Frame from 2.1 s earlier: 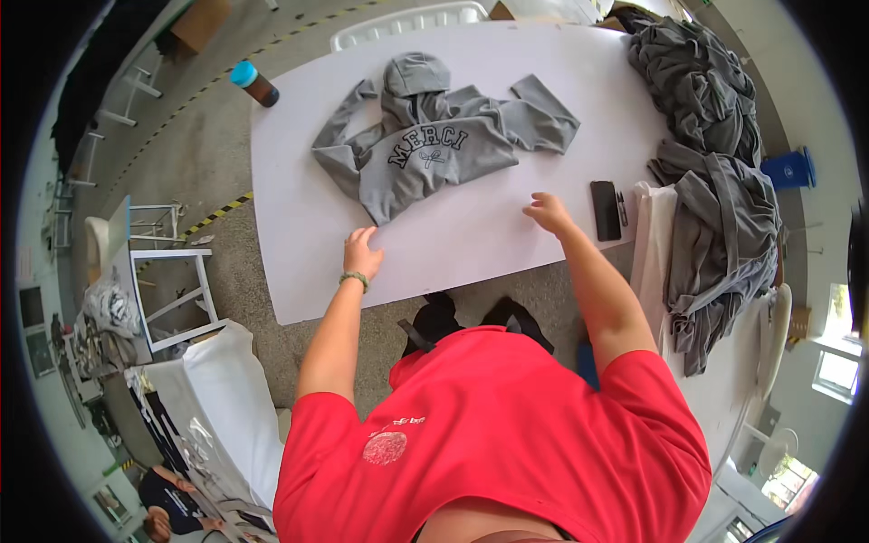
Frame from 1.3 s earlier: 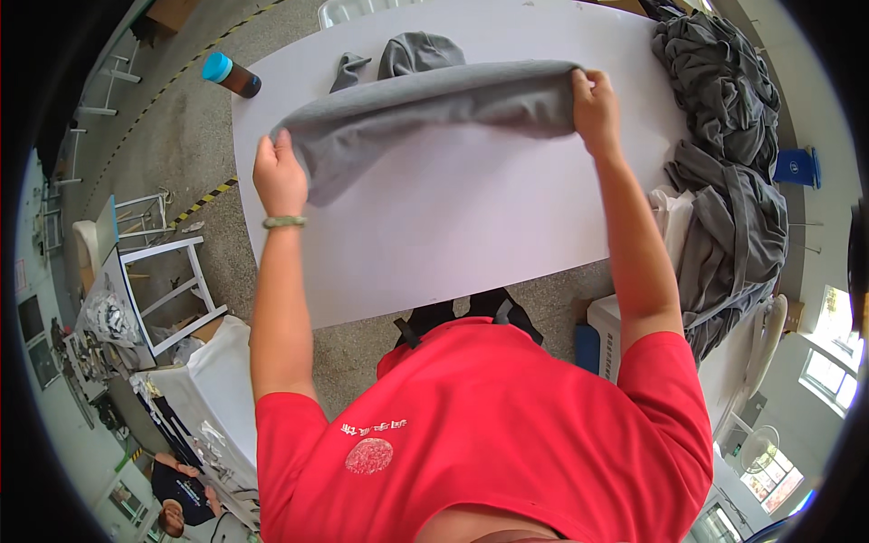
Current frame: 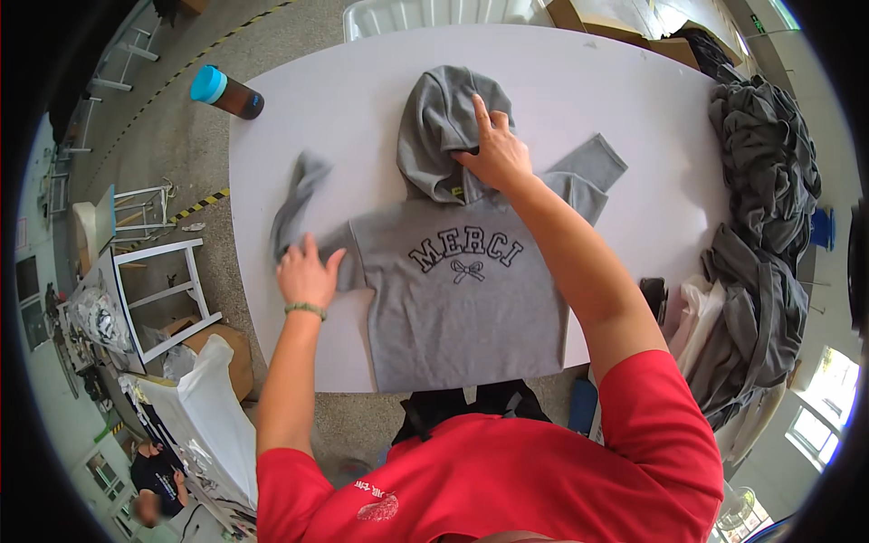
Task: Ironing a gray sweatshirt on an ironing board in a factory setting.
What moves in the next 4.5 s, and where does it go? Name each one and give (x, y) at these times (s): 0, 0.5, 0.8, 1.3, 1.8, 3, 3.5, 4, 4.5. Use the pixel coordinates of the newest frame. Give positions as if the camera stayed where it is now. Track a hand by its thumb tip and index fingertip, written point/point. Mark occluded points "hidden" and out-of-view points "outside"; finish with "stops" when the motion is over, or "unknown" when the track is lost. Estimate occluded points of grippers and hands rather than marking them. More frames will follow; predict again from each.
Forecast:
gray MERCI hooded sweatshirt: (466, 271) (457, 240) stops
gray MERCI hooded sweatshirt: (764, 312) (764, 312) (764, 312) (764, 312) (764, 312) (764, 312) (742, 344) (728, 488) (704, 514)
left hand: (337, 254)/(307, 237) (341, 238)/(327, 206) (390, 261)/(372, 213) (423, 335)/(423, 303) (470, 344)/(464, 313) (603, 218)/(601, 195) (706, 388)/(709, 376) outside outside
right hand: (465, 151)/(475, 113) (489, 65)/(512, 17) (509, 261)/(518, 208) (533, 399)/(556, 379) (549, 439)/(550, 432) (498, 489)/(495, 487) (481, 489)/(477, 486) (653, 505)/(650, 491) (704, 535)/(706, 528)

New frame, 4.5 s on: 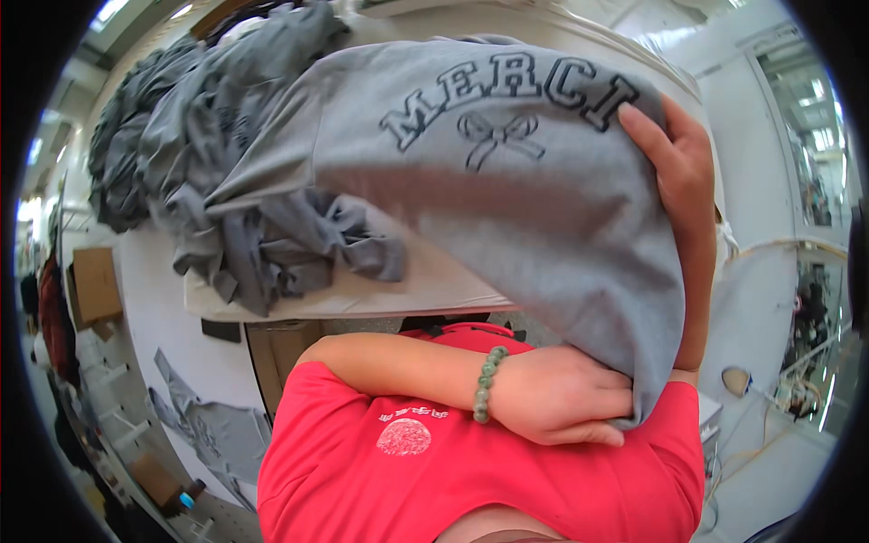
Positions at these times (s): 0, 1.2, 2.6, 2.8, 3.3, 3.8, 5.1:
gray MERCI hooded sweatshirt: (496, 156) (519, 203) (521, 193) (526, 203) (524, 206) (527, 207) (516, 114)
left hand: (609, 433)/(607, 403) (329, 243)/(354, 210) (410, 223)/(452, 177) (469, 227)/(519, 180) (465, 236)/(499, 187) (483, 246)/(527, 195) (650, 203)/(598, 83)
right hand: (617, 115)/(600, 101) (698, 133)/(689, 126) (650, 186)/(635, 162) (635, 217)/(616, 188) (632, 229)/(611, 196) (633, 226)/(615, 197) (599, 215)/(566, 180)

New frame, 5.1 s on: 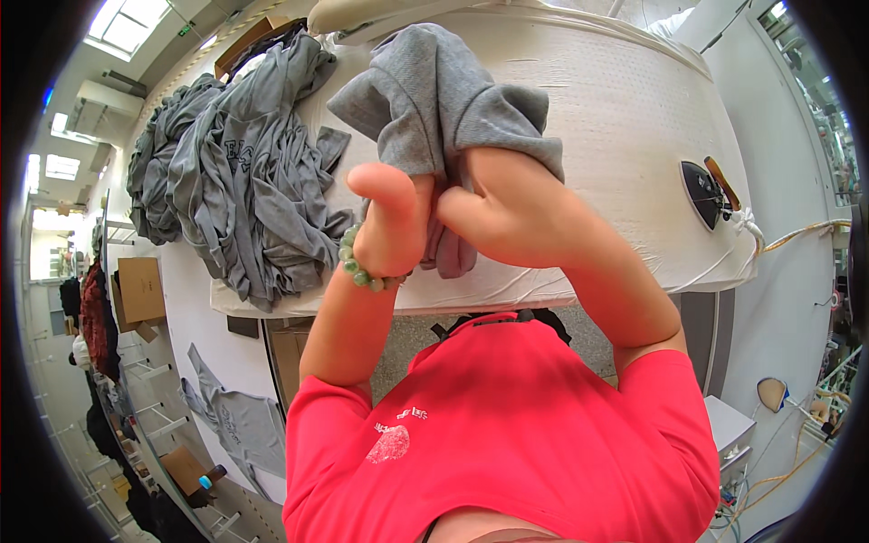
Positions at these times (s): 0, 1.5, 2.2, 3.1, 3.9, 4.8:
gray MERCI hooded sweatshirt: (441, 115) (505, 231) (746, 216) (463, 157) (501, 195) (517, 180)
left hand: (307, 171)/(441, 64) (501, 199)/(484, 192) (663, 213)/(654, 207) (451, 153)/(438, 141) (520, 263)/(524, 253) (585, 209)/(600, 193)
right hand: (451, 196)/(424, 168) (556, 129)/(548, 123) (783, 106)/(779, 98) (642, 123)/(650, 125) (652, 218)/(653, 220) (624, 187)/(632, 189)

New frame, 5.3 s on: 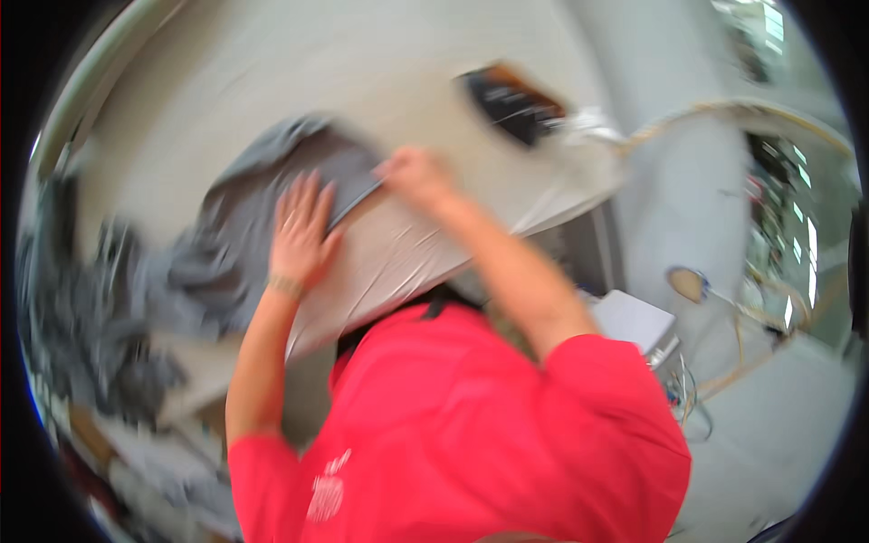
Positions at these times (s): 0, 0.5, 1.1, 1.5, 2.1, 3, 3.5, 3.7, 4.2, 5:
gray MERCI hooded sweatshirt: (224, 258) (218, 271) (215, 267) (210, 271) (213, 273) stops
black steam iron with wooden handle: (513, 105) (498, 101) (491, 138) (491, 138) (491, 138) (491, 138) (491, 138) (491, 138) (488, 137) (415, 175)
left hand: (341, 228)/(331, 183) (370, 222)/(356, 180) (329, 228)/(323, 208) (320, 212)/(317, 208) (333, 211)/(326, 206) (313, 214)/(311, 206) (324, 281)/(295, 257) (349, 249)/(321, 219) (390, 214)/(363, 180) (325, 284)/(291, 262)
right hand: (380, 171)/(397, 175) (496, 97)/(513, 75) (364, 201)/(362, 194) (355, 176)/(354, 172) (383, 166)/(378, 159) (337, 263)/(319, 236) (373, 234)/(365, 198) (385, 183)/(389, 169) (461, 131)/(461, 110) (400, 179)/(413, 159)

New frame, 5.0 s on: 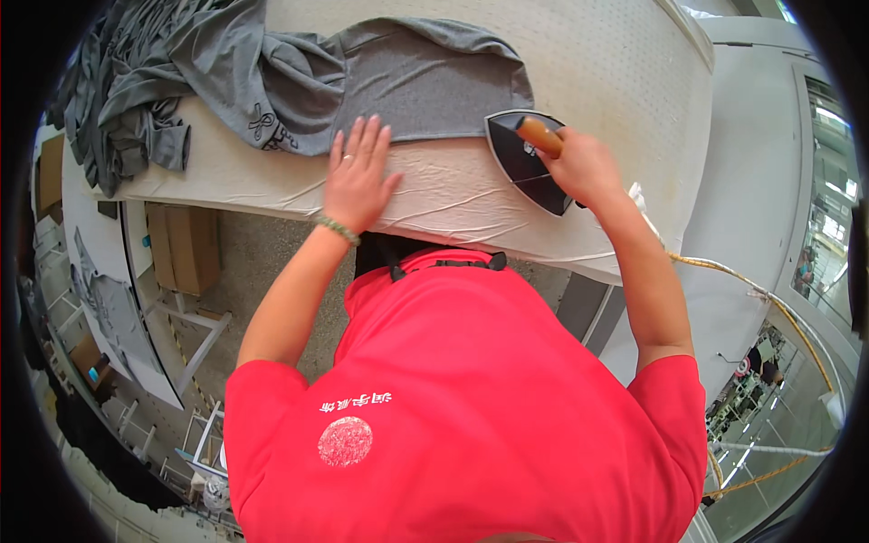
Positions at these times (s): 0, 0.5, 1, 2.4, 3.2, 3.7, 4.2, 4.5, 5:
gray MERCI hooded sweatshirt: (312, 84) (312, 84) (304, 84) (299, 82) (258, 92) (245, 60) (388, 75) (463, 97) (428, 45)
black steam iron with wooden handle: (532, 159) (386, 156) (493, 128) (586, 180) (322, 64) (624, 152) (638, 161) stops
left hand: (402, 176)/(395, 132) (292, 78)/(294, 55) (382, 22)/(368, 23) (483, 113)/(493, 95) (256, 188)/(257, 172) (413, 31)/(409, 50) unknown
right hand: (540, 149)/(557, 145) (383, 157)/(407, 136) (509, 102)/(530, 118) (602, 168)/(603, 188) (337, 51)/(349, 50) (634, 143)/(641, 151) (622, 65)/(653, 46) (573, 108)/(576, 93) outside

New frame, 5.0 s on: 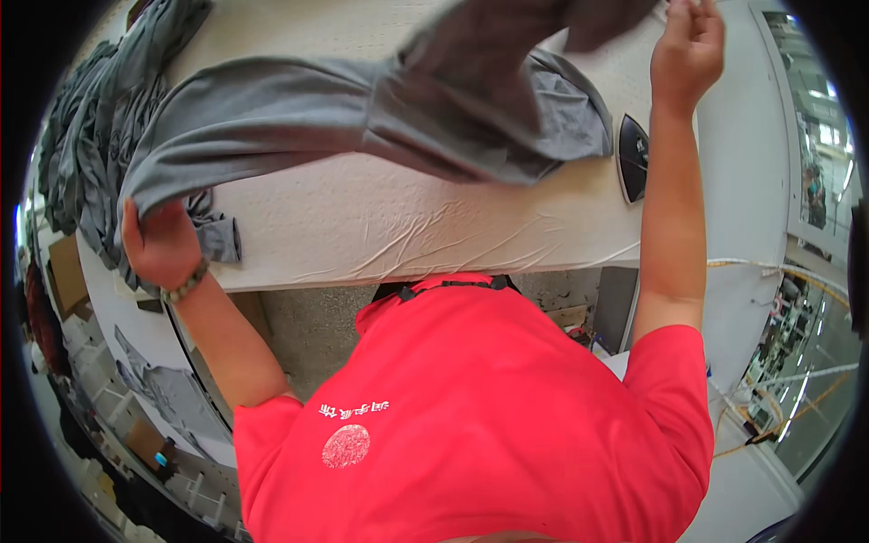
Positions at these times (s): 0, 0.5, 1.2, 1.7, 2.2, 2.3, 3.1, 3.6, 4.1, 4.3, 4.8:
gray MERCI hooded sweatshirt: (455, 109) (437, 111) (479, 128) (314, 64) (323, 102) (329, 117) (329, 121) (365, 144) (339, 68) (345, 94) (311, 134)
left hand: (133, 212)/(140, 180) (199, 229)/(216, 222) (389, 78)/(397, 75) (227, 143)/(239, 125) (269, 188)/(274, 186) (291, 209)/(296, 211) (278, 175)/(277, 180) (306, 236)/(291, 210) (143, 68)/(137, 54) (138, 177)/(136, 166) (295, 192)/(292, 199)
right hand: (647, 9)/outside (566, 144)/(563, 134) (648, 289)/(657, 269) (676, 170)/(678, 159) (656, 176)/(658, 161) (655, 176)/(667, 162) (595, 158)/(603, 153) (621, 161)/(625, 163) (682, 154)/(679, 149) (657, 155)/(654, 148) (568, 200)/(565, 190)

